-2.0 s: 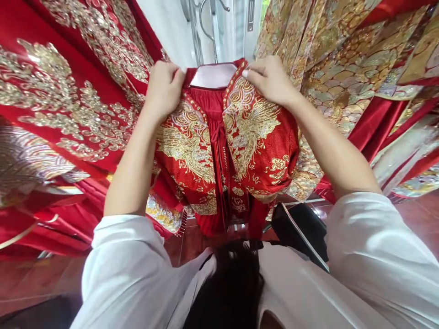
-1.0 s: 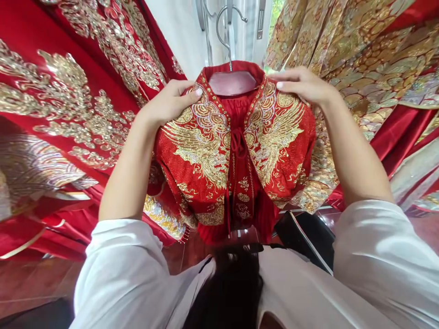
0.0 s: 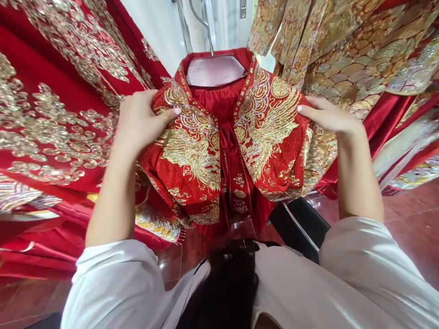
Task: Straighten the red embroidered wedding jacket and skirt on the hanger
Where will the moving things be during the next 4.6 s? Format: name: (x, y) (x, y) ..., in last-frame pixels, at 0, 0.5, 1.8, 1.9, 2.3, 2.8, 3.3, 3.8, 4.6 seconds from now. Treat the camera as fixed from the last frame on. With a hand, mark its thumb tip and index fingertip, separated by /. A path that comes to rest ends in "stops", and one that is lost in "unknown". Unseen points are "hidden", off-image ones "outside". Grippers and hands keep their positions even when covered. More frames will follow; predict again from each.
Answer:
red jacket with gold embroidery: (226, 142) (227, 146) (229, 143) (231, 142) (228, 139) (229, 140) (230, 153) (232, 155) (230, 157)
left hand: (181, 110)/(165, 104) (218, 180)/(207, 172) (222, 218)/(222, 216) (234, 223)/(235, 225) (236, 205)/(235, 203) (216, 215)/(215, 215) (232, 214)/(231, 210) (238, 215)/(231, 207) (239, 211)/(234, 203)
right hand: (299, 93)/(296, 107) (253, 172)/(268, 155) (266, 200)/(264, 195) (261, 205)/(259, 201) (234, 188)/(232, 185) (263, 208)/(268, 203) (256, 210)/(259, 205) (246, 216)/(249, 210) (244, 210)/(247, 205)

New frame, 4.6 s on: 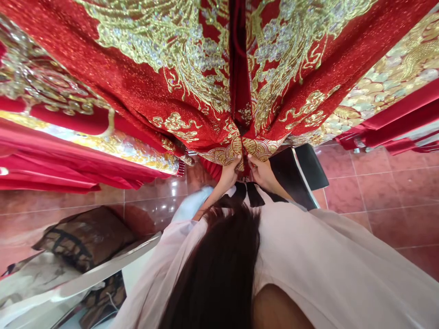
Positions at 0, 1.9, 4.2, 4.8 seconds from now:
red jacket with gold embroidery: (239, 73) (242, 63) (236, 22) (240, 3)
right hand: (246, 155)/(251, 149) (242, 156)/(242, 160) outside unknown

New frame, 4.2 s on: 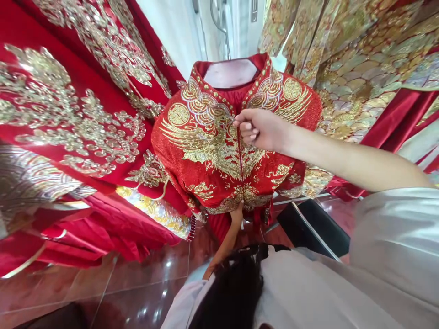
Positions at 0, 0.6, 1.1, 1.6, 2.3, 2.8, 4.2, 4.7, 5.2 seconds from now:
red jacket with gold embroidery: (237, 142) (242, 145) (253, 159) (244, 149) (247, 151) (243, 144) hidden hidden (323, 246)
red pleated embroidered skirt: (223, 224) (223, 224) (223, 224) (223, 224) (223, 224) (223, 224) hidden (226, 153) (224, 152)
left hand: (244, 198)/(241, 196) (241, 190)/(239, 184) (205, 90)/(197, 99) unknown

